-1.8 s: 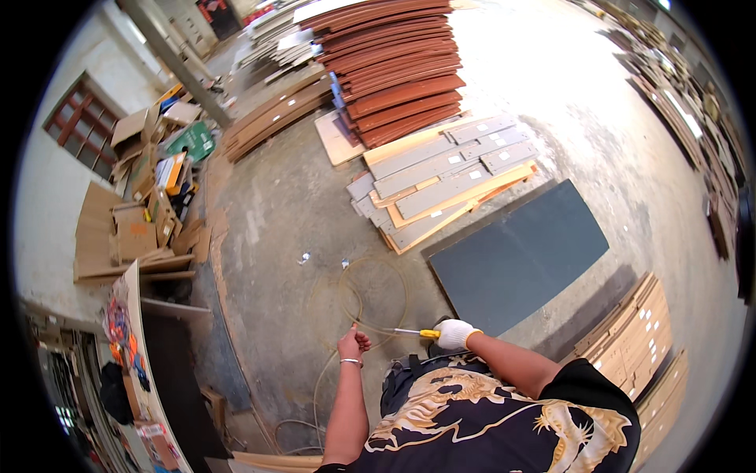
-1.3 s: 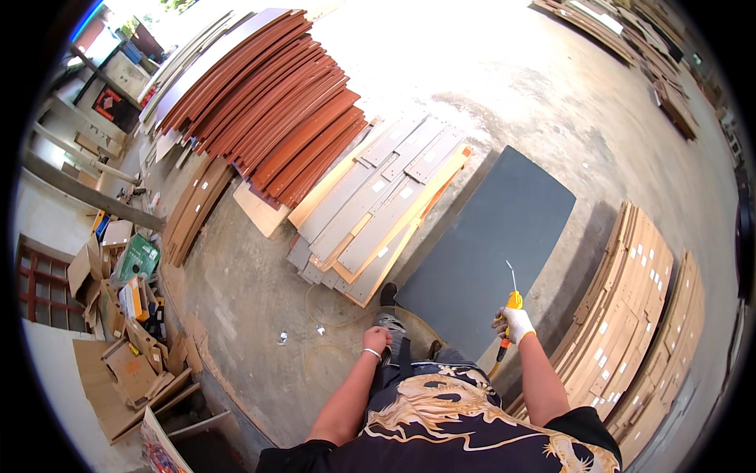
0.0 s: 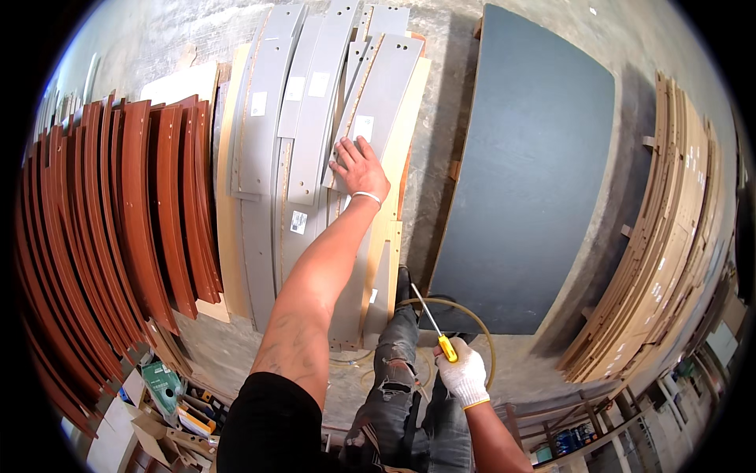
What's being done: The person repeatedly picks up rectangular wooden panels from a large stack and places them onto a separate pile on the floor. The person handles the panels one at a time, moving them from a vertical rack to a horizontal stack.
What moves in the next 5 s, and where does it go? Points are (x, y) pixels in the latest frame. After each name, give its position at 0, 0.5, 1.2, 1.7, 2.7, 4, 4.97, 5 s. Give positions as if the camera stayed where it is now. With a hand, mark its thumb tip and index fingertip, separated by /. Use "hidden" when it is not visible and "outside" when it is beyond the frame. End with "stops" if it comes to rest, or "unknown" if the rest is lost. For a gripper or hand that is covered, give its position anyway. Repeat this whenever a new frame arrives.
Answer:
yellow air blow gun: (446, 346) (447, 350) (449, 360) (438, 363) (431, 357) (429, 363) (453, 391) (451, 391)
yellowish air hose: (475, 317) (482, 322) (486, 326) (491, 329) (488, 319) (490, 322) (476, 319) (474, 319)
wide grey wooden panel: (373, 109) (374, 135) (308, 140) (296, 147) (386, 89) (373, 112) (312, 316) (311, 319)
short grey wooden panel: hidden hidden (390, 104) (390, 104) (390, 104) (404, 155) (316, 337) (314, 341)
left hand: (373, 169)/(353, 135) (354, 156)/(360, 154) (331, 218)/(317, 197) (322, 172)/(318, 168) (373, 119)/(357, 104) (372, 139)/(356, 133) (312, 316)/(302, 308) (311, 320)/(301, 312)
right hand: (441, 355)/(443, 351) (440, 358)/(446, 354) (443, 366)/(449, 362) (436, 368)/(445, 362) (428, 365)/(435, 352) (427, 369)/(435, 358) (455, 394)/(459, 384) (454, 395)/(458, 384)

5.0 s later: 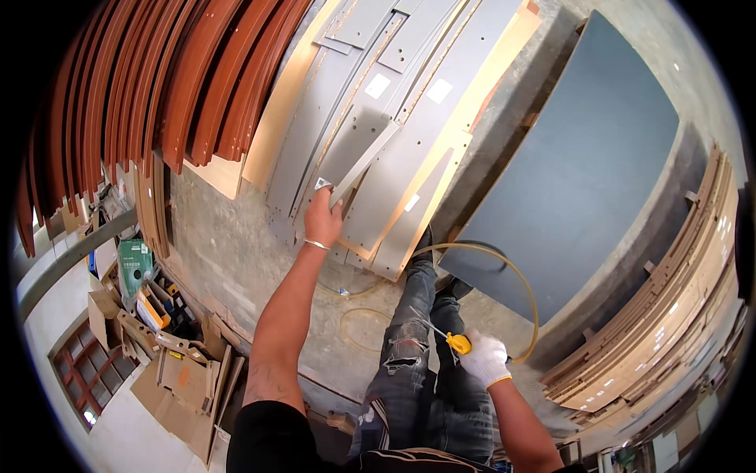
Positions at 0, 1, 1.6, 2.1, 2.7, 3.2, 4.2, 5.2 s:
yellow air blow gun: (458, 343) (445, 328) (443, 322) (443, 309) (433, 315) (443, 255) (415, 415) (437, 450)
yellowish air hose: (510, 265) (515, 261) (517, 262) (515, 263) (510, 258) (505, 284) (406, 426) (373, 455)
wide grey wooden panel: (360, 162) (324, 136) (321, 142) (254, 152) (212, 191) (308, 255) (422, 440) outside
short grey wooden panel: (369, 163) (339, 132) (332, 136) (271, 148) (244, 184) (287, 288) outside outside
left hand: (335, 202)/(328, 189) (319, 178)/(302, 158) (326, 181)/(304, 171) (290, 190)/(273, 186) (281, 205)/(262, 200) (315, 277)/(313, 268) (420, 441)/(413, 436) outside
right hand: (460, 347)/(468, 337) (447, 332)/(457, 326) (446, 329)/(456, 324) (442, 313)/(452, 309) (434, 322)/(446, 316) (430, 274)/(442, 276) (421, 419)/(429, 407) (449, 453)/(449, 447)

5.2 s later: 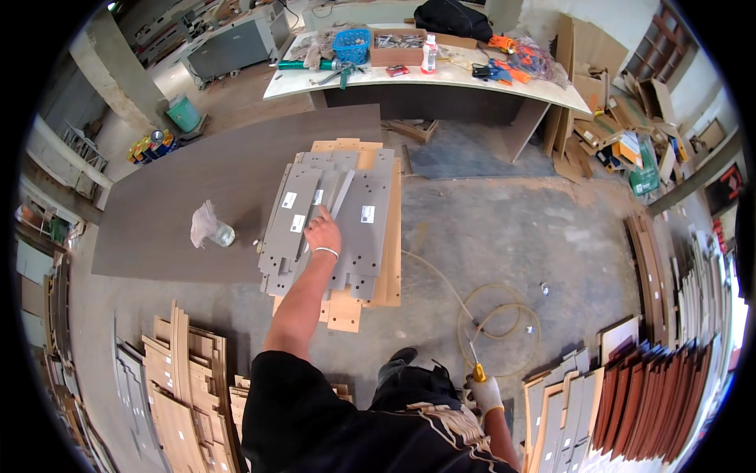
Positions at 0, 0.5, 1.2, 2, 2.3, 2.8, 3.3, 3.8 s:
yellow air blow gun: (478, 371) (467, 385) (457, 388) (500, 414) outside outside (535, 466) (535, 456)
yellowish air hose: (520, 307) (515, 302) (518, 304) (521, 394) outside (522, 469) (529, 472) (519, 468)
wide grey wooden panel: (327, 203) (348, 203) (327, 215) hidden hidden hidden hidden hidden
short grey wooden panel: (340, 201) (360, 202) (360, 215) hidden hidden hidden hidden hidden
grey labelled wooden panel: (586, 468) (586, 468) (586, 468) (586, 468) (586, 468) (586, 468) (586, 468) outside
left hand: (328, 227)/(322, 210) (355, 223)/(352, 214) (378, 230)/(359, 207) (514, 360)/(510, 366) (549, 385)/(542, 387) (549, 421)/(546, 419) (564, 442)/(575, 442) (562, 454)/(576, 455)
right hand: (469, 380)/(468, 379) (459, 392)/(460, 389) (450, 394)/(452, 390) (494, 425)/(491, 421) outside outside (539, 464)/(535, 464) (540, 455)/(533, 455)

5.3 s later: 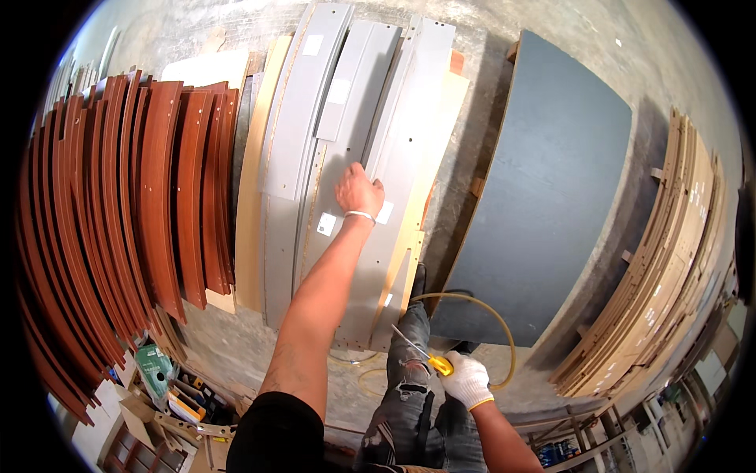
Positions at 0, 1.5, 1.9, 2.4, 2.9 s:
yellow air blow gun: (439, 364) (450, 364) (461, 332) (447, 362) (479, 362)
yellowish air hose: (491, 311) (494, 321) (494, 328) (493, 326) (477, 343)
grey labelled wooden panel: (384, 112) (378, 217) (354, 246) (382, 236) (397, 243)
narrow grey wooden panel: (396, 109) (389, 230) (368, 255) (389, 249) (390, 309)
left hand: (376, 183)/(360, 172) (371, 246)/(380, 261) (363, 276)/(374, 288) (362, 252)/(389, 271) (387, 260)/(387, 259)
right hand: (437, 369)/(446, 361) (449, 369)/(457, 362) (459, 337)/(466, 338) (444, 368)/(453, 364) (468, 377)/(473, 371)

